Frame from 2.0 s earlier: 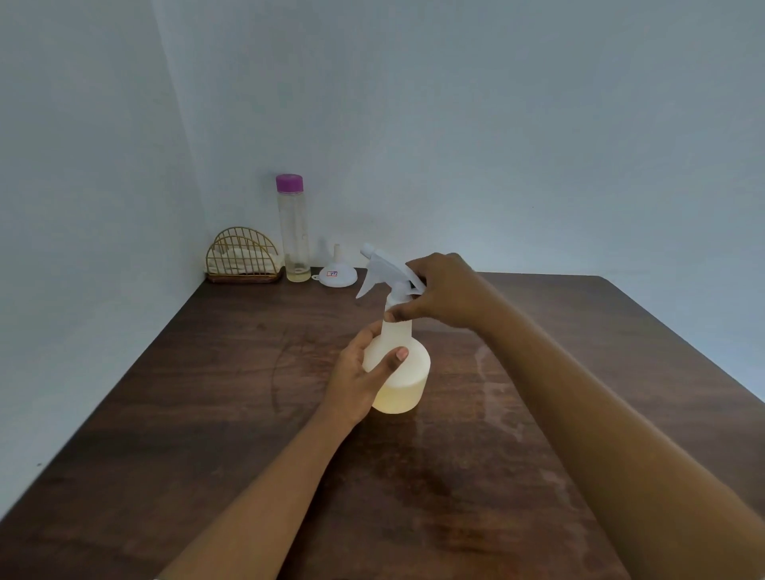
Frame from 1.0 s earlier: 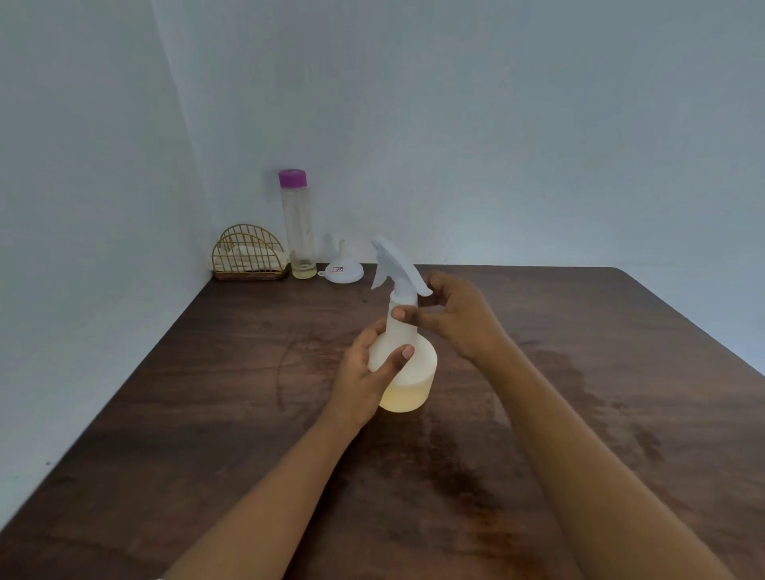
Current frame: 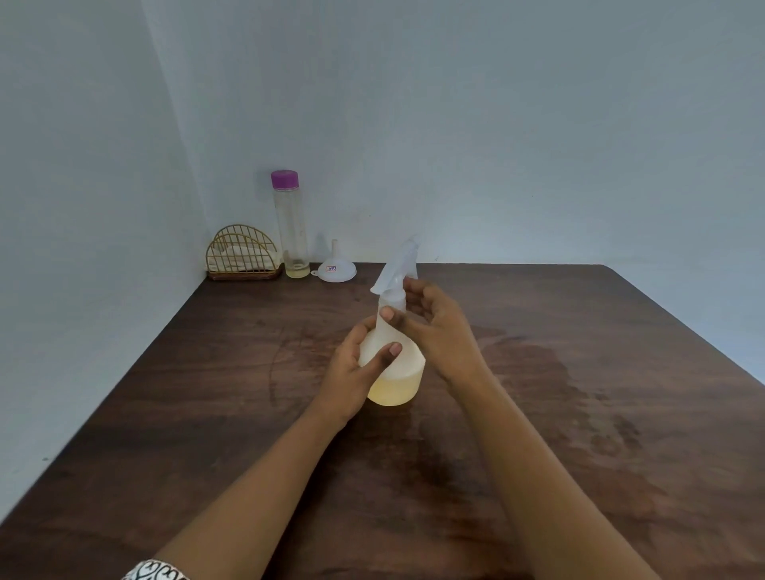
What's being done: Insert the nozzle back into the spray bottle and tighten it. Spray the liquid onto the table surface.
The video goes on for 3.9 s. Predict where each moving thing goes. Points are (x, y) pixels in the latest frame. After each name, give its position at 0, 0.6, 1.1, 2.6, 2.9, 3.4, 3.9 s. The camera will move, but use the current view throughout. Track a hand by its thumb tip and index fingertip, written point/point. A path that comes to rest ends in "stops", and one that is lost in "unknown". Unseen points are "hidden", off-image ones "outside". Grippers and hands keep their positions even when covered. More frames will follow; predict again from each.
translucent spray bottle with white trigger nozzle: (393, 340) (394, 341) (393, 342) (522, 399) (613, 464) (659, 488) (661, 483)
left hand: (401, 343)/(394, 316) (404, 359)/(394, 321) (410, 362)/(382, 321) (325, 403)/(304, 373) (322, 400)/(303, 373) (305, 396)/(297, 375) (300, 395)/(299, 377)
right hand: (378, 308)/(396, 279) (384, 304)/(386, 289) (381, 293)/(393, 290) (475, 351)/(458, 324) (506, 402)/(490, 388) (526, 408)/(514, 399) (531, 397)/(525, 386)

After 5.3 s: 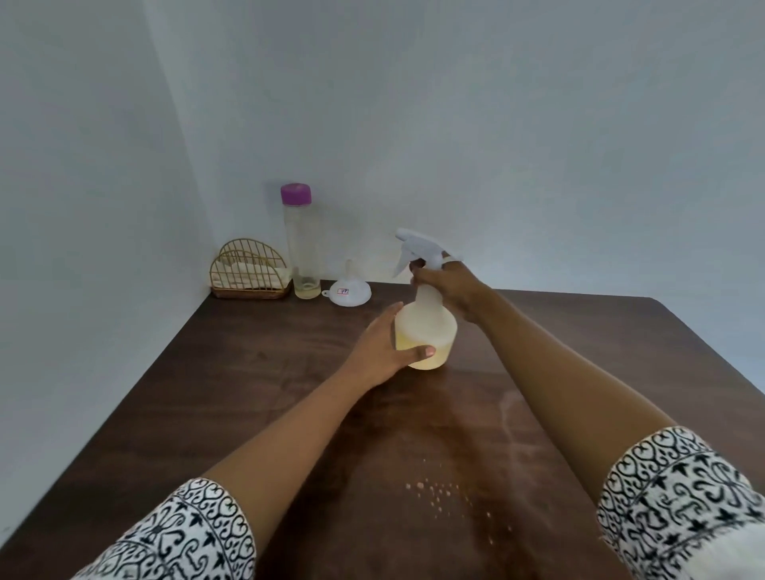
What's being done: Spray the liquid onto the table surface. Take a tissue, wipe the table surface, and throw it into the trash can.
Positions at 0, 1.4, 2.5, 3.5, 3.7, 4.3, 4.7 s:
translucent spray bottle with white trigger nozzle: (426, 311) (411, 258) stops
gold wire tissue holder: (250, 271) (258, 269) (242, 311) (238, 316) stops
left hand: (437, 350)/(403, 302) (257, 258)/(256, 239) (216, 299)/(233, 260) (215, 306)/(231, 266) stops
right hand: (415, 279)/(414, 280) (345, 246)/(359, 225) (256, 274)/(248, 267) (263, 319)/(253, 311) (261, 320)/(255, 310) (259, 282)/(259, 283) (262, 335)/(255, 301)

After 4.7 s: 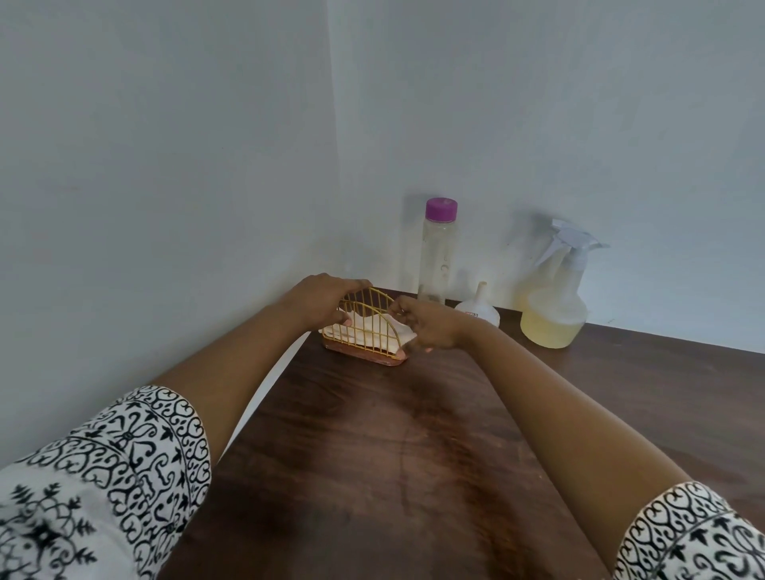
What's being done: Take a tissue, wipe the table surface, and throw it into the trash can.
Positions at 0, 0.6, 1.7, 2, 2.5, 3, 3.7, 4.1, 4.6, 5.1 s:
white paper tissue: (385, 329) (406, 274) (539, 414) outside outside outside outside outside outside (610, 573)
gold wire tissue holder: (366, 328) (366, 313) (374, 285) stops
left hand: (349, 319)/(368, 277) (346, 301)/(368, 262) (526, 398)/(542, 388) outside/(677, 576) outside outside (476, 567)/(444, 504) (474, 563)/(446, 499) (458, 554)/(448, 500) (452, 520)/(438, 473)
right hand: (398, 355)/(390, 316) (422, 251)/(418, 244) (554, 321)/(539, 337) outside/(728, 467) outside outside outside outside outside outside/(591, 534)

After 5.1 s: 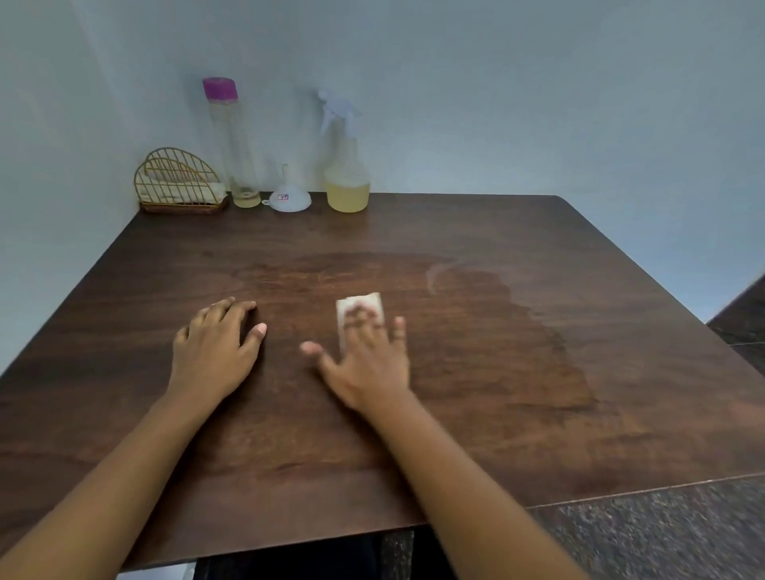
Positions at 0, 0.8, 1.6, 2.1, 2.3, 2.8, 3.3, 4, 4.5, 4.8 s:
white paper tissue: (360, 315) (464, 268) (448, 261) (357, 263) (310, 261) (328, 282) (384, 332) (353, 367) (564, 380) (353, 380)
left hand: (260, 325)/(249, 303) (247, 305)/(236, 284) (210, 303)/(204, 282) (185, 304)/(181, 279) (181, 304)/(182, 277) (174, 315)/(175, 287) (161, 348)/(165, 315) (164, 352)/(169, 322) (206, 346)/(188, 322) (214, 339)/(192, 315)
right hand: (309, 343)/(354, 303) (433, 271)/(464, 257) (408, 263)/(447, 254) (321, 269)/(359, 254) (268, 272)/(312, 253) (283, 293)/(331, 273) (337, 350)/(387, 320) (301, 396)/(360, 350) (512, 381)/(562, 364) (312, 417)/(355, 356)

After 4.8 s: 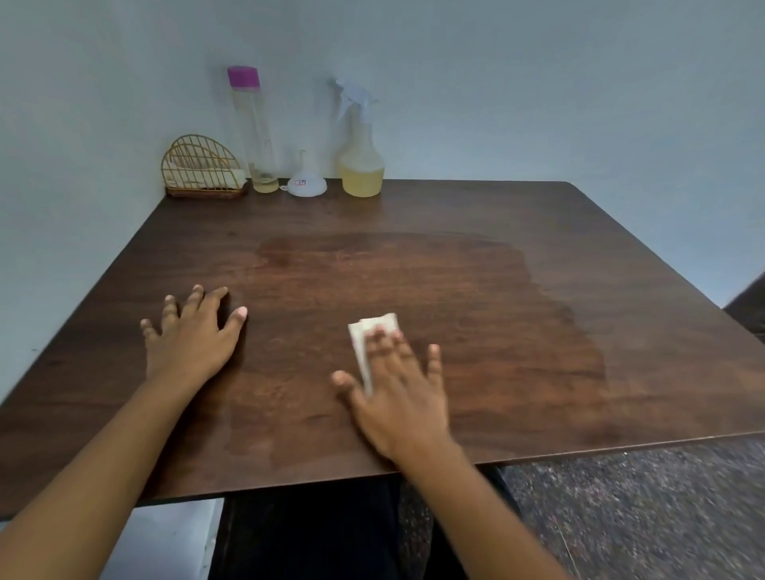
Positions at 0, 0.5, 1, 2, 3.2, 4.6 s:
white paper tissue: (374, 341) (337, 271) (439, 244) (296, 261) (419, 319) (585, 194)
left hand: (243, 307)/(221, 287) (244, 284)/(232, 265) (247, 274)/(237, 259) (224, 277)/(225, 262) (276, 329)/(287, 311) (572, 166)/(574, 173)
right hand: (339, 370)/(375, 322) (301, 290)/(336, 264) (406, 248)/(442, 239) (263, 279)/(294, 253) (448, 331)/(417, 323) (603, 201)/(603, 190)

